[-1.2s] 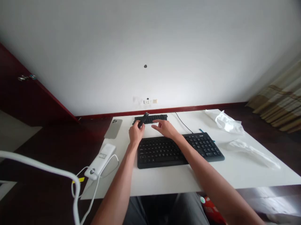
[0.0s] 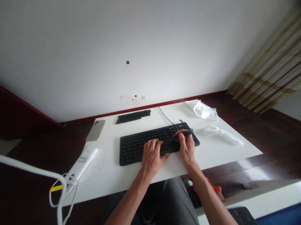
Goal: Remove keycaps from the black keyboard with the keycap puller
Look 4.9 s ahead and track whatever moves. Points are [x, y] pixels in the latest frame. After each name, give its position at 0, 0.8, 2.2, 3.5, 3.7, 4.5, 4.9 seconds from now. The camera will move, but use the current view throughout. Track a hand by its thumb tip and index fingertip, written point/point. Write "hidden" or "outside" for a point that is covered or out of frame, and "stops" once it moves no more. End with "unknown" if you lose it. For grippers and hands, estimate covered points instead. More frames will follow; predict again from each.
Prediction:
black keycap puller: [185, 134] [175, 136] [170, 131] [167, 128] [168, 128] [177, 133] [158, 129]
left hand: [167, 153]/[164, 142] [167, 153]/[163, 143] [162, 156]/[163, 144] [163, 156]/[164, 144] [162, 157]/[164, 144] [162, 149]/[160, 132] [150, 130]/[152, 127]
right hand: [181, 133]/[179, 133] [168, 138]/[166, 139] [162, 138]/[164, 144] [160, 137]/[164, 142] [161, 135]/[164, 141] [166, 130]/[163, 132] [152, 138]/[152, 132]

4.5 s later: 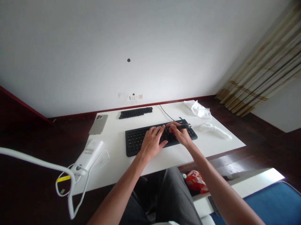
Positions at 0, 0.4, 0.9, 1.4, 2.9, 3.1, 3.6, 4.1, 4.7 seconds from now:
black keycap puller: [181, 127] [163, 123] [127, 112] [129, 113] stops
black keycap: hidden hidden [170, 133] [149, 119] stops
left hand: [166, 141]/[166, 126] [156, 124]/[158, 122] [128, 114]/[128, 120] [130, 116]/[129, 121] stops
right hand: [171, 124]/[167, 127] [158, 131]/[157, 126] [166, 136]/[165, 137] [150, 120]/[150, 121] [148, 120]/[148, 118] [149, 119]/[148, 118] [148, 118]/[147, 116] [147, 120]/[148, 118] [150, 119]/[148, 118]

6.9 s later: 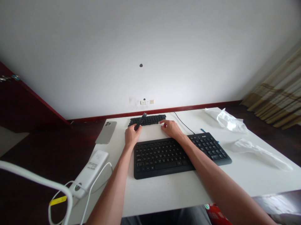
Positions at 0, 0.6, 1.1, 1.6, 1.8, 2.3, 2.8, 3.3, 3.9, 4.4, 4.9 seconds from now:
black keycap puller: [140, 122] [140, 121] [141, 121] [141, 122] [140, 122] [140, 121] [141, 122] [141, 122] [142, 122] [159, 127] [188, 133]
left hand: [140, 126]/[140, 131] [140, 126]/[140, 130] [140, 126]/[140, 130] [140, 126]/[140, 130] [140, 126]/[140, 129] [140, 126]/[140, 129] [140, 126]/[141, 129] [140, 126]/[140, 129] [140, 127]/[141, 129] [151, 132]/[150, 133] [164, 137]/[164, 134]
right hand: [163, 127]/[159, 124] [163, 127]/[159, 124] [163, 127]/[159, 124] [163, 127]/[159, 123] [161, 127]/[158, 120] [159, 129]/[155, 123] [155, 131]/[152, 125] [155, 131]/[152, 125] [152, 132]/[150, 123] [160, 126]/[157, 128] [190, 131]/[184, 130]

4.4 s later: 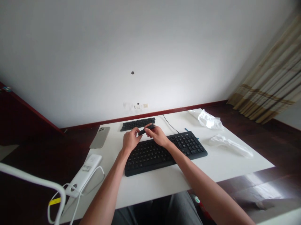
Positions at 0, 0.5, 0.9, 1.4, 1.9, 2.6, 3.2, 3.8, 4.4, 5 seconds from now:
black keycap puller: [147, 129] [169, 132] [198, 137] [202, 143] [198, 142] [191, 140] [189, 140] stops
left hand: [140, 134]/[140, 135] [151, 137]/[151, 135] [156, 141]/[156, 140] [179, 153]/[178, 149] stops
right hand: [145, 128]/[145, 130] [169, 131]/[166, 130] [197, 136]/[193, 135] [202, 141]/[199, 140] [197, 141]/[195, 140] [184, 144]/[183, 149] [180, 145]/[182, 151] [182, 143]/[183, 148] [182, 144]/[190, 151] [182, 145]/[190, 152]

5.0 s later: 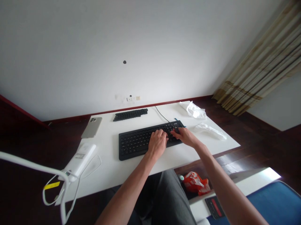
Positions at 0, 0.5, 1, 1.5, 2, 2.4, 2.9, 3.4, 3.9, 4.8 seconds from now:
black keycap puller: [176, 129] [177, 128] [177, 129] [177, 129] [176, 126] [174, 128] [174, 126] [175, 129] [184, 130] [187, 132]
left hand: [167, 139]/[167, 137] [167, 139]/[167, 137] [167, 139]/[167, 137] [167, 139]/[167, 137] [170, 139]/[169, 136] [171, 138]/[168, 136] [172, 137]/[168, 133] [169, 136]/[169, 130] [172, 138]/[169, 134] [172, 135]/[172, 129]
right hand: [171, 132]/[178, 138] [172, 131]/[178, 139] [173, 132]/[175, 138] [171, 131]/[175, 138] [171, 131]/[176, 139] [170, 131]/[176, 139] [167, 128]/[171, 134] [168, 126]/[171, 136] [177, 124]/[176, 133] [179, 126]/[177, 132]

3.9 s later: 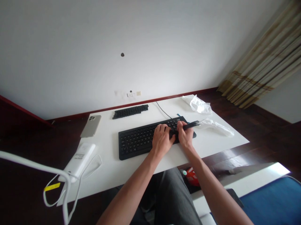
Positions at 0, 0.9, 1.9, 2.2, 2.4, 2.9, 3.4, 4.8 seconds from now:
left hand: [174, 135]/[171, 131] [174, 132]/[175, 125] [170, 136]/[170, 134] [170, 136]/[169, 135] [170, 136]/[169, 135] [172, 135]/[170, 135] [173, 136]/[170, 135] [173, 136]/[171, 132]
right hand: [180, 121]/[179, 130] [182, 122]/[179, 129] [179, 118]/[183, 128] [176, 120]/[179, 131] [175, 118]/[180, 129] [177, 119]/[182, 129] [177, 120]/[182, 130] [182, 122]/[186, 131]

